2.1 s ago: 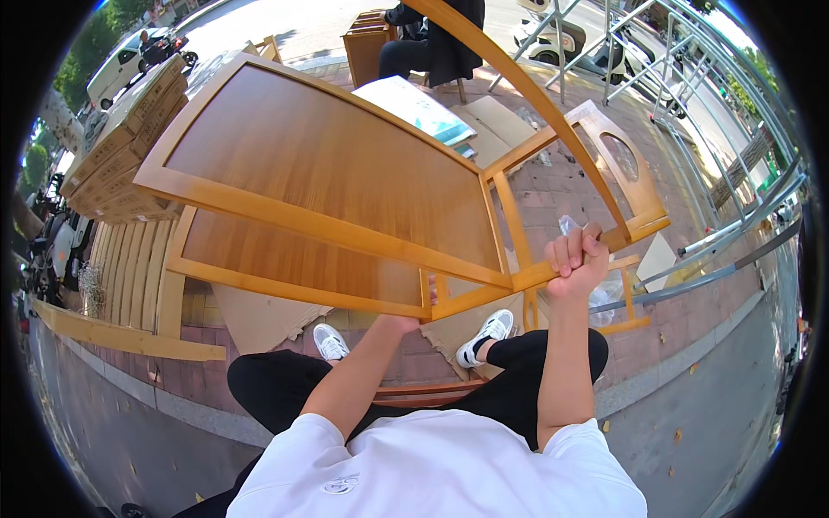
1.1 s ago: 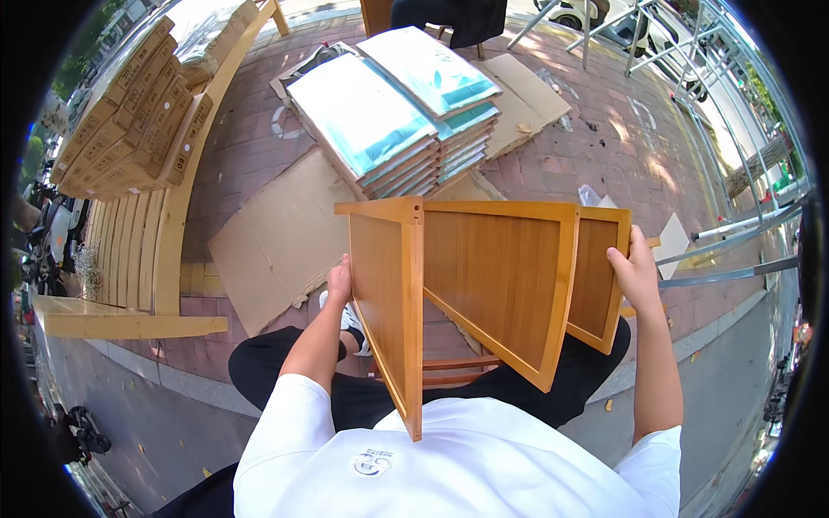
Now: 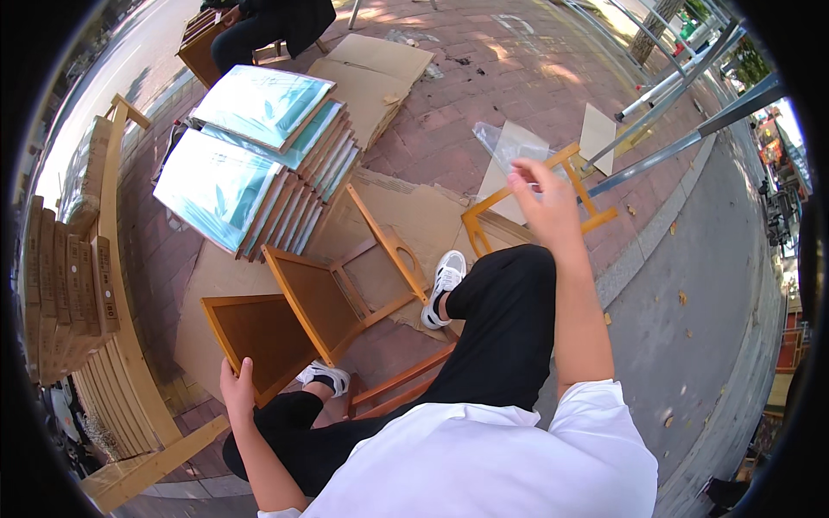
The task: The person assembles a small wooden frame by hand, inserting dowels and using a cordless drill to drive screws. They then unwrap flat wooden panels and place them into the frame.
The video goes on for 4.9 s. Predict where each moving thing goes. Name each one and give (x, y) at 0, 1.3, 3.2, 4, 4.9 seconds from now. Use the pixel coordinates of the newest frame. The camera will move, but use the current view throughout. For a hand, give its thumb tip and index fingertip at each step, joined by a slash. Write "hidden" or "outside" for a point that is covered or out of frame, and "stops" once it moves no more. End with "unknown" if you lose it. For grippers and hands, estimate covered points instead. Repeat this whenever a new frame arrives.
wooden shelf unit with three panels: (324, 298) (321, 281) stops
wooden side frame with handle slot: (534, 207) (424, 79) (276, 292) stops
handful of metal screws: hidden (329, 172) hidden hidden (475, 269)
left hand: (245, 359)/(237, 352) (346, 197)/(331, 175) (322, 357)/(319, 346) stops
right hand: (512, 177)/(515, 165) (587, 153)/(571, 177) (491, 294)/(492, 295) (474, 268)/(474, 269) (470, 277)/(471, 275)

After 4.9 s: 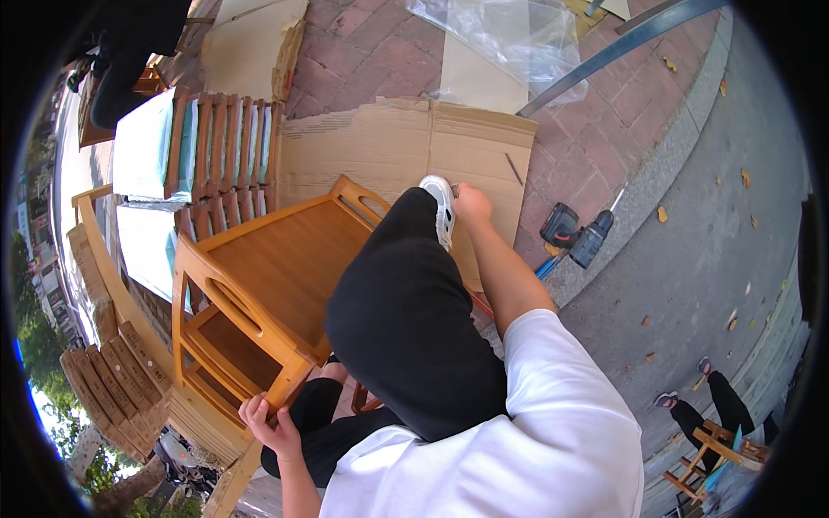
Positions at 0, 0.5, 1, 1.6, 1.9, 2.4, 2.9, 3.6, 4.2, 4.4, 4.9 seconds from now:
handful of metal screws: (456, 192) (458, 193) (469, 195) (486, 197) (472, 222) (415, 315) outside hidden hidden hidden hidden
left hand: (281, 404)/(266, 402) (280, 404)/(263, 401) (279, 404)/(262, 400) (279, 405)/(263, 403) (278, 404)/(264, 401) (273, 404)/(255, 400) (306, 430)/(308, 419) (267, 416)/(269, 429) (210, 391)/(229, 388) (219, 380)/(236, 380) (213, 391)/(229, 390)
right hand: (458, 197)/(460, 193) (455, 204)/(465, 193) (473, 189)/(474, 190) (492, 188)/(485, 189) (446, 177)/(451, 180) (468, 170)/(466, 176) (339, 453)/(349, 444) (279, 475)/(263, 472) (164, 325)/(158, 318) (170, 326)/(166, 321) (180, 320)/(162, 331)

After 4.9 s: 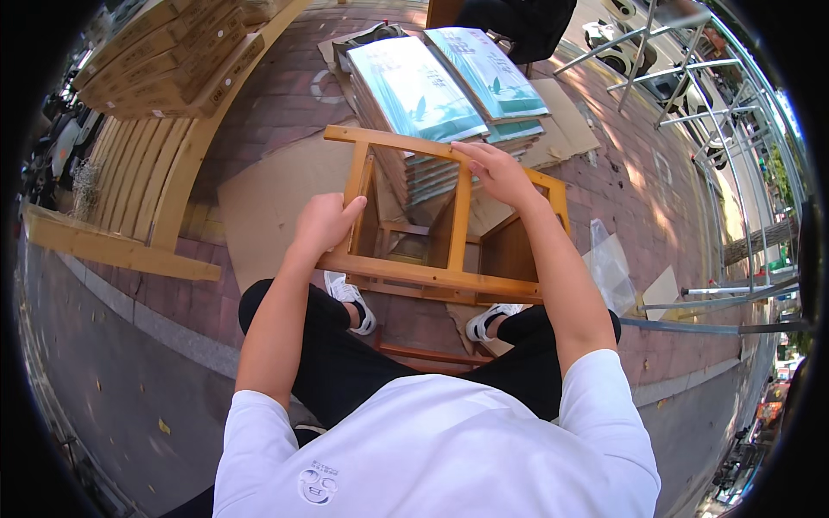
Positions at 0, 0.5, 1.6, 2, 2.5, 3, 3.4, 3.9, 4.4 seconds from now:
wooden side frame with handle slot: (457, 216) (482, 226) (472, 230) stops
left hand: (362, 197)/(342, 214) (380, 197)/(352, 215) (378, 209)/(354, 227) (381, 213)/(360, 231) (382, 212)/(358, 229) (378, 215)/(356, 231) (383, 217)/(360, 229) (399, 202)/(421, 230) (436, 261)/(476, 258)
right hand: (471, 166)/(455, 144) (512, 176)/(472, 152) (500, 180)/(463, 163) (507, 155)/(505, 127) (476, 155)/(485, 169) (469, 162)/(476, 161) (474, 169)/(475, 166) (464, 157)/(469, 154) (459, 312)/(444, 301)

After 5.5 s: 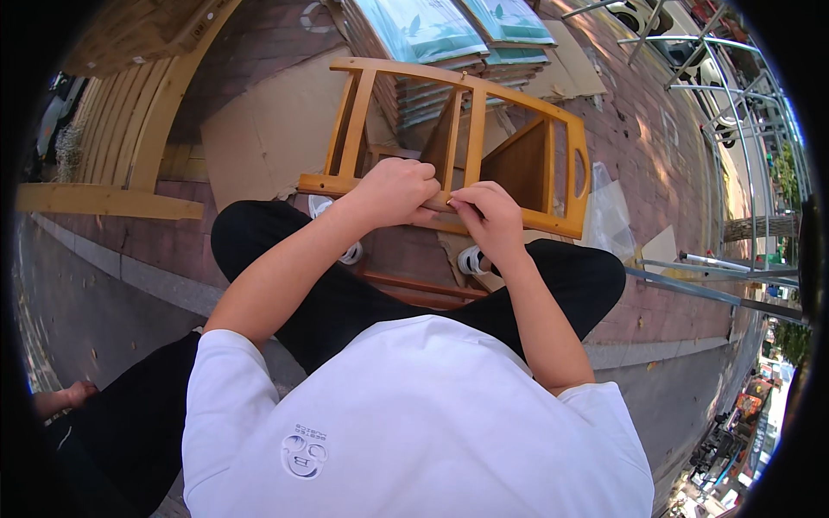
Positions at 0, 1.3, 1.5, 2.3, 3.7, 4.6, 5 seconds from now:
wooden side frame with handle slot: (470, 149) (469, 149) (468, 149) (459, 144) (445, 147) (447, 149) (455, 135)
handful of metal screws: hidden hidden hidden (387, 199) hidden hidden (270, 158)
left hand: (430, 217)/(425, 195) (429, 214)/(416, 197) (430, 214)/(419, 197) (357, 151)/(413, 148) (325, 202)/(321, 177) (319, 203)/(319, 176) (248, 120)/(282, 112)
right hand: (458, 203)/(457, 194) (457, 211)/(460, 206) (458, 209)/(455, 201) (409, 210)/(399, 197) (332, 186)/(328, 179) (330, 194)/(336, 189) (299, 159)/(303, 146)

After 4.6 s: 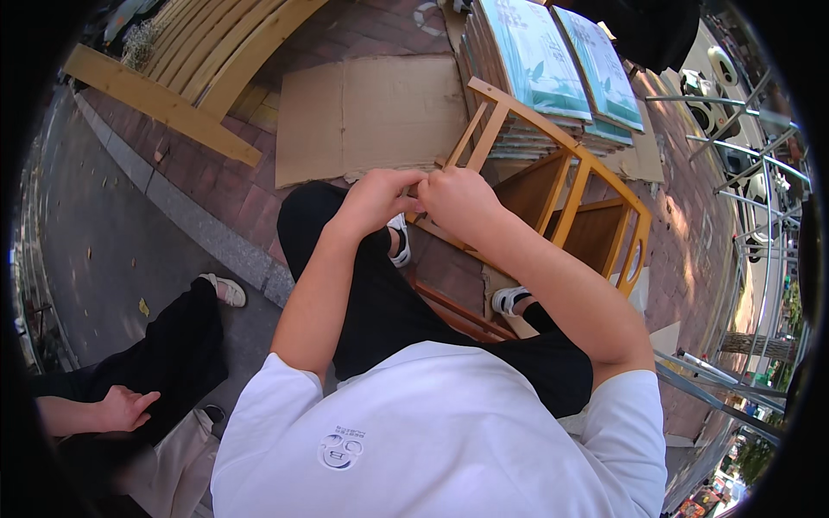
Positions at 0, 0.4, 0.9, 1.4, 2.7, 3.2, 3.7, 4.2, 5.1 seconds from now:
wooden side frame with handle slot: (554, 207) (564, 197) (564, 197) (552, 197) (555, 199) (571, 204) (571, 204) (543, 203) (549, 206)
handful of metal screws: hidden (398, 147) hidden hidden hidden hidden (580, 256) hidden hidden
left hand: (419, 207)/(428, 182) (392, 99)/(424, 108) (472, 86)/(504, 105) (488, 109)/(480, 98) (481, 100)/(477, 96) (517, 144)/(560, 161) (584, 232)/(596, 245) (612, 204)/(616, 188) (619, 210)/(621, 192)
right hand: (432, 203)/(438, 201) (444, 167)/(455, 157) (478, 137)/(472, 128) (505, 85)/(503, 78) (493, 99)/(492, 91) (535, 203)/(529, 176) (635, 248)/(640, 235) (642, 204)/(644, 200) (636, 202)/(637, 199)

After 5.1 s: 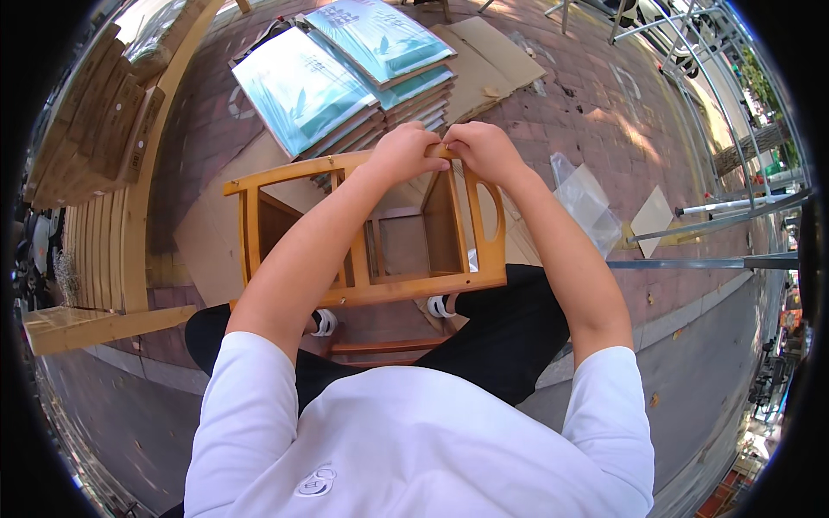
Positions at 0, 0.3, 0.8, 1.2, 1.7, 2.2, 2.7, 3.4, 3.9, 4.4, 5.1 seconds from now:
wooden side frame with handle slot: (363, 227) (361, 227) (362, 226) (363, 225) (362, 227) (362, 226) (346, 240) (369, 250) (367, 241) (362, 245) (362, 247)
left hand: (443, 167)/(435, 146) (438, 169)/(434, 148) (439, 167)/(437, 148) (441, 166)/(437, 147) (438, 165)/(438, 145) (438, 167)/(436, 145) (388, 169)/(442, 184) (455, 295)/(455, 268) (456, 289)/(455, 268) (457, 291)/(473, 252) (454, 289)/(460, 263)
right hand: (452, 145)/(451, 142) (451, 148)/(447, 144) (452, 147)/(452, 144) (451, 146)/(455, 142) (450, 149)/(453, 144) (438, 141)/(459, 147) (433, 239)/(426, 228) (497, 275)/(497, 269) (475, 283)/(473, 280) (476, 282)/(473, 280) (471, 277)/(477, 272)

